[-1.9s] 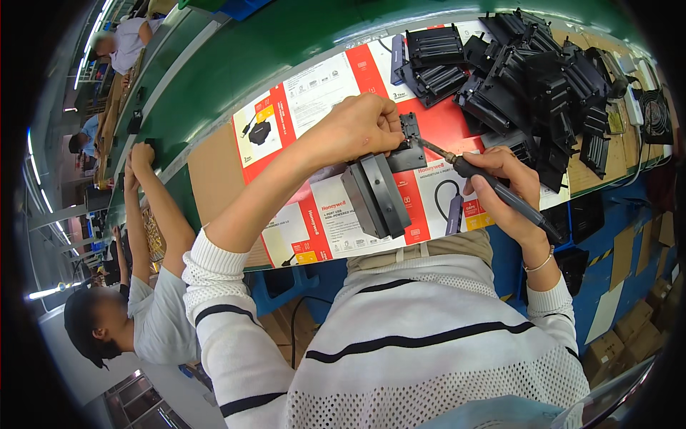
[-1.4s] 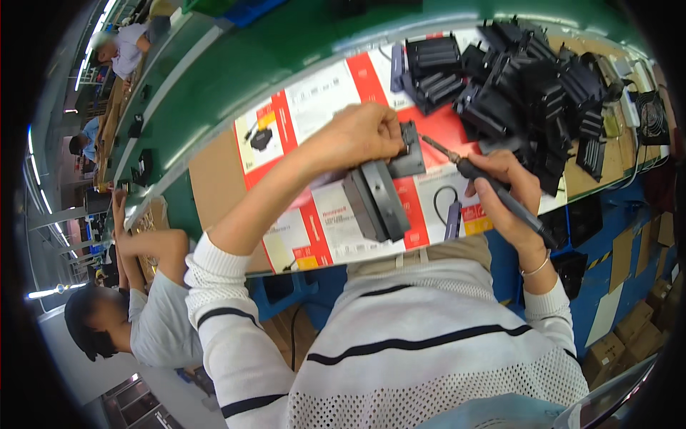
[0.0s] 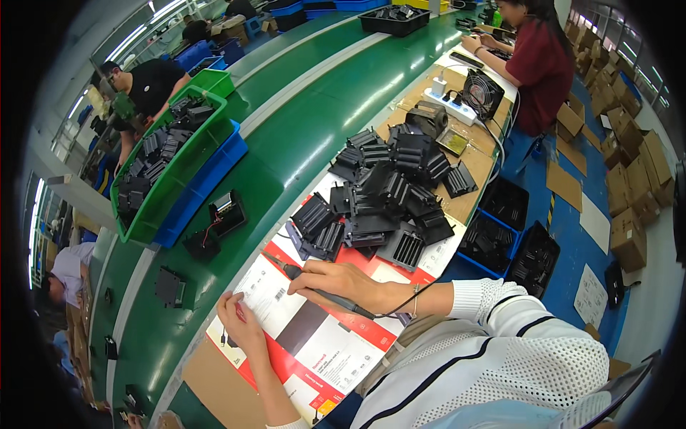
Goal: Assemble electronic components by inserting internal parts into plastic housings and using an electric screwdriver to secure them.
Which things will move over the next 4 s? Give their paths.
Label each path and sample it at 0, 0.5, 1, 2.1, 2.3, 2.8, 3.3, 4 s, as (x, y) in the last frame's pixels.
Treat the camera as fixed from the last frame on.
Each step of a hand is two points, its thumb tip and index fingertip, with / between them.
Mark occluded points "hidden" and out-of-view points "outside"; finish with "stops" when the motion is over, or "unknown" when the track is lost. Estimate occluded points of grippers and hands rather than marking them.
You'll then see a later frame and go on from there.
soldering iron: (313, 284) (329, 280) (334, 263) stops
left hand: (243, 309)/(242, 299) (249, 303)/(246, 294) stops
right hand: (306, 293)/(297, 292) (314, 282)/(303, 282) (320, 265)/(311, 267) stops

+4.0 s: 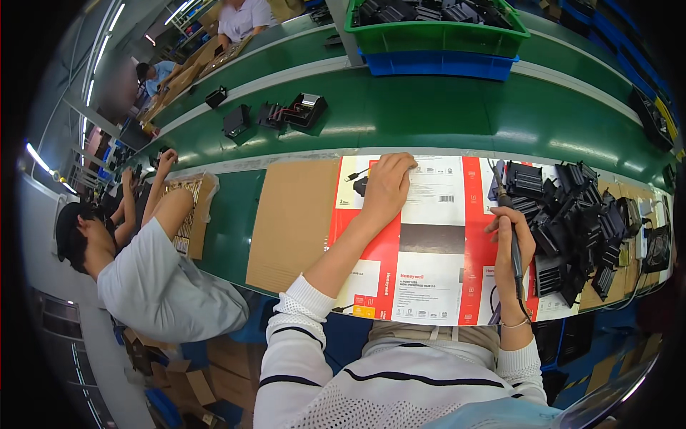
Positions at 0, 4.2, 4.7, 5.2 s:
left hand: (407, 175)/(414, 167) (437, 201)/(417, 157) unknown

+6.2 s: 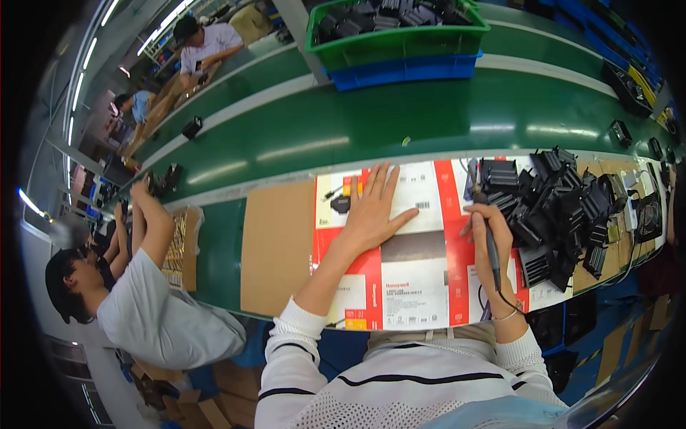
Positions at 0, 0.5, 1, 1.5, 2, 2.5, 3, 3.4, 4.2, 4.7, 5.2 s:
soldering iron: (487, 225) (472, 233) (455, 234) (455, 231) (454, 232) (470, 228) (557, 239) (557, 244) (577, 262) (562, 258) (459, 236)
bunch of black battery holders: hidden hidden (321, 14) (321, 14) outside outside (534, 204) (537, 210) (540, 198) stops
black plastic housing: (621, 133) (621, 133) (621, 133) (621, 133) (621, 133) (621, 133) (621, 133) (621, 133) (561, 122) (481, 101) (401, 215)
left hand: (411, 205)/(390, 162) (377, 30)/outside (347, 26)/(321, 8) (338, 22)/(305, 14) (342, 9)/outside outside (508, 223)/(547, 175) (512, 254)/(548, 188) (555, 127)/(551, 120) (444, 118)/(446, 115) (389, 245)/(395, 239)
right hand: (473, 219)/(465, 213) (460, 226)/(455, 217) (449, 226)/(448, 219) (447, 225)/(447, 220) (446, 225)/(446, 218) (460, 222)/(459, 213) (542, 232)/(545, 219) (544, 232)/(548, 219) (565, 253)/(568, 242) (543, 255)/(547, 243) (446, 236)/(438, 224)

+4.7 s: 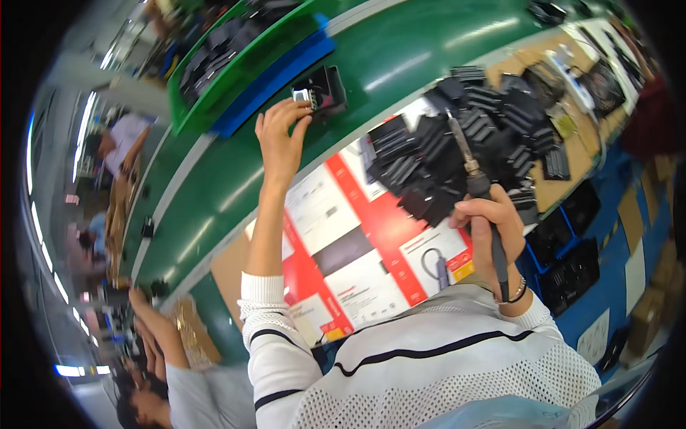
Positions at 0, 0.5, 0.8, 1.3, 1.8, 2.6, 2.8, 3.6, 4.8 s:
soldering iron: (488, 212) (371, 232) (357, 221) (347, 227) (349, 231) (349, 231) (350, 235) (349, 246) (430, 211)
black plastic housing: (319, 92) (297, 250) (303, 247) (306, 249) (303, 251) (300, 255) (298, 257) (295, 265) (299, 320)
left hand: (313, 119)/(315, 114) (325, 262)/(325, 255) (334, 258)/(334, 250) (332, 247)/(334, 244) (326, 260)/(329, 258) (328, 267)/(328, 268) (330, 268)/(327, 264) (314, 267)/(309, 258) (328, 280)/(327, 279)
right hand: (464, 218)/(457, 206) (361, 236)/(345, 232) (348, 224)/(331, 219) (350, 235)/(323, 224) (356, 239)/(323, 227) (351, 237)/(323, 228) (345, 240)/(323, 234) (332, 253)/(331, 247) (429, 210)/(407, 198)

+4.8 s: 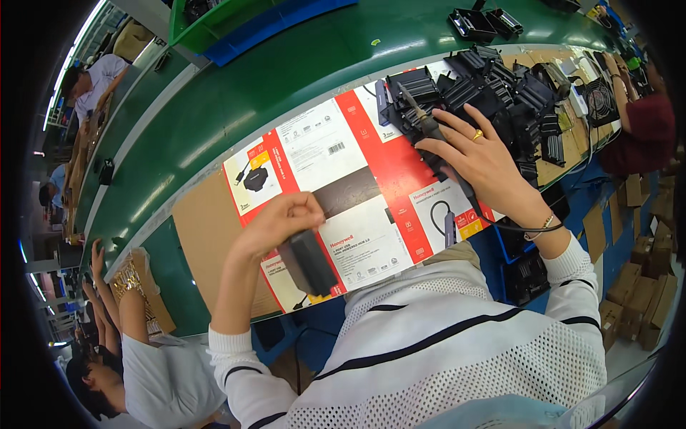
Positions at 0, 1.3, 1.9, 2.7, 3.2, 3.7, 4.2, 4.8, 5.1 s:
soldering iron: (448, 159) (426, 180) (422, 183) (422, 202) (425, 198) (416, 186) (422, 193) (421, 190) (412, 182)
black plastic housing: (307, 261) (322, 232) (324, 231) (326, 229) stops
black battery holder plate: (445, 153) (367, 194) stops
left hand: (321, 226)/(320, 225) (338, 186)/(337, 190) stops
right hand: (446, 160)/(429, 141) (404, 180)/(400, 173) (397, 185)/(392, 179) (405, 201)/(391, 195) (406, 199)/(395, 190) (401, 188)/(392, 178) (401, 193)/(392, 186) (403, 194)/(393, 183) (391, 187)/(383, 177)

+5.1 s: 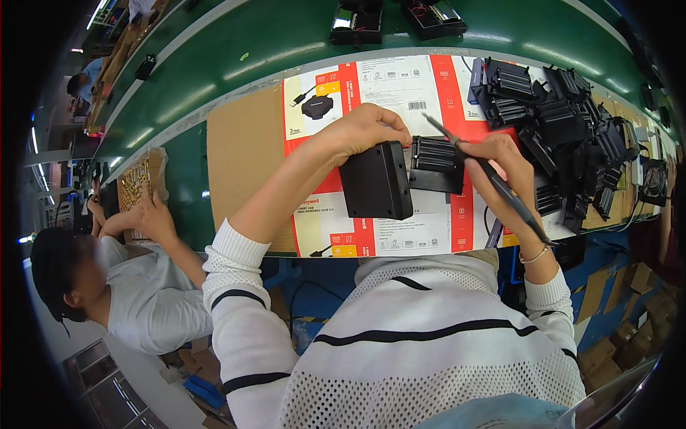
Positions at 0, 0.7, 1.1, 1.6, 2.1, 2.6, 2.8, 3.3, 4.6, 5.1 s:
soldering iron: (486, 172) (443, 157) (444, 152) (456, 174) (457, 174) (472, 152) (501, 191) (507, 220) hidden (503, 226)
black plastic housing: (377, 180) (372, 163) (383, 160) (403, 199) (376, 190) (407, 184) (406, 184) (404, 185) hidden (402, 187)
black battery holder plate: (437, 165) (427, 171) (430, 163) (443, 172) (439, 175) (452, 153) (455, 158) (455, 161) hidden (454, 163)
black plastic housing: (357, 21) (322, 26) (330, 78) (332, 124) stops
left hand: (407, 141)/(404, 145) (355, 52)/(347, 54) (327, 77)/(309, 79) (431, 156)/(431, 158) (418, 165)/(412, 165) (437, 155)/(433, 157) (442, 151)/(437, 151) (443, 150)/(436, 150) unknown
right hand: (463, 167)/(460, 154) (417, 146)/(419, 141) (418, 142)/(426, 140) (440, 164)/(445, 163) (447, 185)/(447, 151) (453, 166)/(463, 130) (480, 188)/(492, 162) (496, 211)/(494, 194) unknown

